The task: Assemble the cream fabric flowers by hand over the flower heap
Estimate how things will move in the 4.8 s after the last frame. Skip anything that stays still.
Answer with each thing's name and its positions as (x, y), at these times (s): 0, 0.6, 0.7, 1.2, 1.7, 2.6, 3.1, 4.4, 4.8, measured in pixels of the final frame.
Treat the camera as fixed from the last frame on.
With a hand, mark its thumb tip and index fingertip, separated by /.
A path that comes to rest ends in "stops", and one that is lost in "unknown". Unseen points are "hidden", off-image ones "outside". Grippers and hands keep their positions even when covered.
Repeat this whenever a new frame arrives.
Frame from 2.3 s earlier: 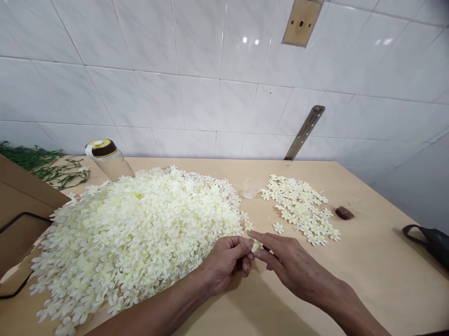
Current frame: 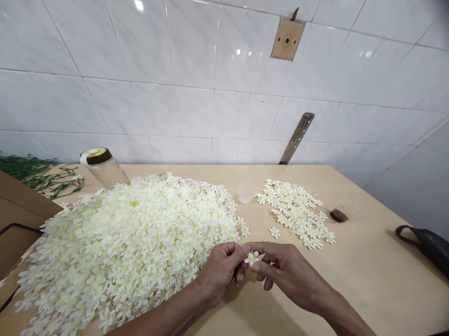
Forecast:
small cream fabric flower: (252, 258) (248, 247) (249, 248) (251, 257) (250, 250) (289, 233) (289, 239) hidden hidden
left hand: (250, 242)/(245, 264) (247, 240)/(246, 258) (249, 243)/(247, 261) (251, 246)/(247, 264) (249, 244)/(250, 265) (251, 259)/(253, 272) (257, 273)/(261, 284) (263, 290)/(268, 295) (260, 285)/(264, 291)
right hand: (254, 263)/(241, 257) (253, 252)/(245, 245) (253, 255)/(246, 238) (251, 258)/(255, 271) (249, 256)/(239, 247) (288, 218)/(285, 238) (286, 222)/(283, 241) (285, 220)/(282, 222) (266, 227)/(257, 229)

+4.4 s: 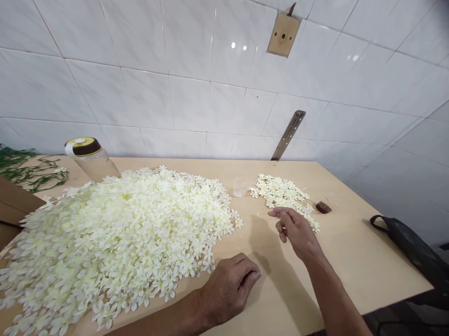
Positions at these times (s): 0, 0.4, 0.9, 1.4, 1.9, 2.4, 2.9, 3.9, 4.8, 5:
small cream fabric flower: hidden hidden hidden hidden (209, 197) (195, 182) (200, 186) (195, 182) stops
left hand: (255, 275)/(260, 279) (253, 271)/(257, 276) (253, 273)/(261, 275) (223, 215)/(231, 225) (211, 202)/(212, 200) (191, 180)/(197, 188) (199, 182)/(202, 197) (192, 180)/(194, 184) stops
right hand: (276, 211)/(273, 213) (259, 218)/(250, 220) (257, 212)/(253, 219) (221, 203)/(216, 196) (205, 198)/(194, 175) (197, 187)/(194, 180) (205, 188)/(201, 194) (202, 180)/(195, 187) (201, 185)/(191, 180) (202, 186)/(199, 180)

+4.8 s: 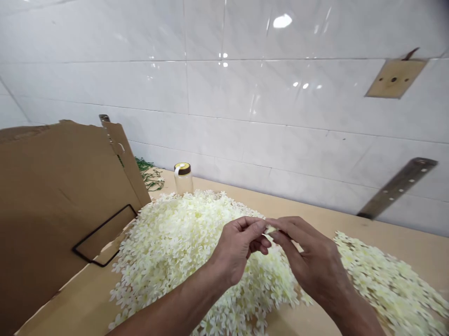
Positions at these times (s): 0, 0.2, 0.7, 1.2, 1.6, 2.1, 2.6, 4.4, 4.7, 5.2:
left hand: (267, 223)/(268, 228) (270, 224)/(272, 230) (268, 223)/(267, 236) (268, 224)/(270, 240) (275, 227)/(276, 241) (274, 230)/(274, 241) (274, 230)/(273, 240) (261, 221)/(260, 230) (263, 223)/(261, 232) (267, 231)/(267, 240)
right hand: (279, 233)/(267, 223) (279, 234)/(276, 226) (273, 235)/(268, 234) (275, 235)/(275, 229) (283, 233)/(275, 232) (282, 234)/(280, 242) (286, 228)/(284, 240) unknown

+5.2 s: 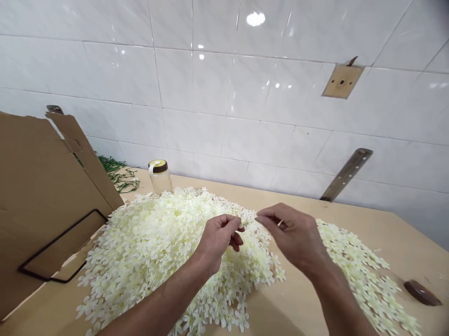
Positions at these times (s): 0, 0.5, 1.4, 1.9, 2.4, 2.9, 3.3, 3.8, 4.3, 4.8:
left hand: (243, 220)/(243, 228) (246, 219)/(247, 228) (246, 218)/(250, 227) (247, 218)/(251, 229) (250, 221)/(251, 232) (248, 226)/(247, 230) (238, 215)/(236, 218) (246, 227)/(247, 229) (252, 222)/(251, 230) (245, 218)/(244, 223)
right hand: (264, 216)/(261, 218) (246, 223)/(245, 220) (253, 218)/(248, 224) (255, 215)/(256, 227) (257, 215)/(259, 231) (259, 211)/(261, 231) (256, 212)/(253, 216) (247, 222)/(247, 223) (256, 216)/(253, 226) (259, 210)/(257, 216)

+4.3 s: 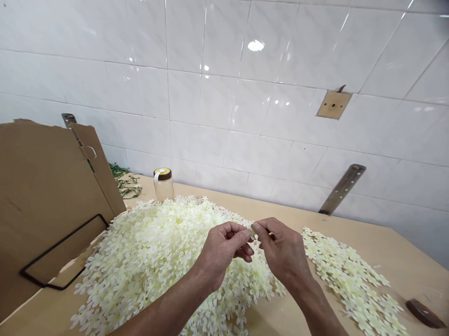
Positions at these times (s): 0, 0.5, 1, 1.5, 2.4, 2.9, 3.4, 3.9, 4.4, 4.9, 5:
small cream fabric flower: (253, 231) (250, 228) (246, 228) (251, 229) (250, 227) (249, 228) (239, 219) (238, 219) (243, 226) (247, 228) (247, 228)
left hand: (253, 231)/(252, 239) (246, 227)/(246, 232) (248, 231)/(248, 235) (252, 228)/(251, 236) (248, 226)/(249, 234) (248, 227)/(248, 232) (237, 218)/(237, 223) (236, 218)/(235, 224) (244, 225)/(244, 232) stops
right hand: (257, 225)/(254, 235) (260, 220)/(258, 226) (251, 229)/(248, 230) (257, 224)/(254, 235) (255, 224)/(253, 233) (254, 222)/(251, 232) (257, 219)/(255, 230) (254, 224)/(251, 223) (247, 229)/(245, 228) (253, 225)/(250, 231) (254, 224)/(251, 232)

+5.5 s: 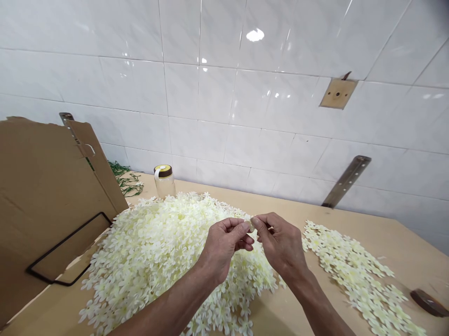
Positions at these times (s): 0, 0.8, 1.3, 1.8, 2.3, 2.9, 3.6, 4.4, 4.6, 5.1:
small cream fabric flower: (251, 225) (246, 222) (250, 223) (265, 212) (247, 221) (246, 220) (246, 219) (249, 222) stops
left hand: (253, 224)/(250, 227) (247, 227)/(243, 217) (247, 226)/(246, 219) (242, 221)/(240, 214) (243, 223)/(244, 217) (250, 225)/(245, 217) (242, 226)/(243, 218) (248, 219)/(248, 229) (246, 222)/(247, 228) (244, 218)/(244, 224)
right hand: (256, 219)/(253, 227) (254, 219)/(251, 226) (255, 217)/(254, 224) (270, 208)/(265, 215) (255, 217)/(252, 219) (252, 221)/(248, 224) (260, 212)/(257, 221) (255, 218)/(249, 227) (252, 220)/(250, 229) (263, 212)/(267, 233)

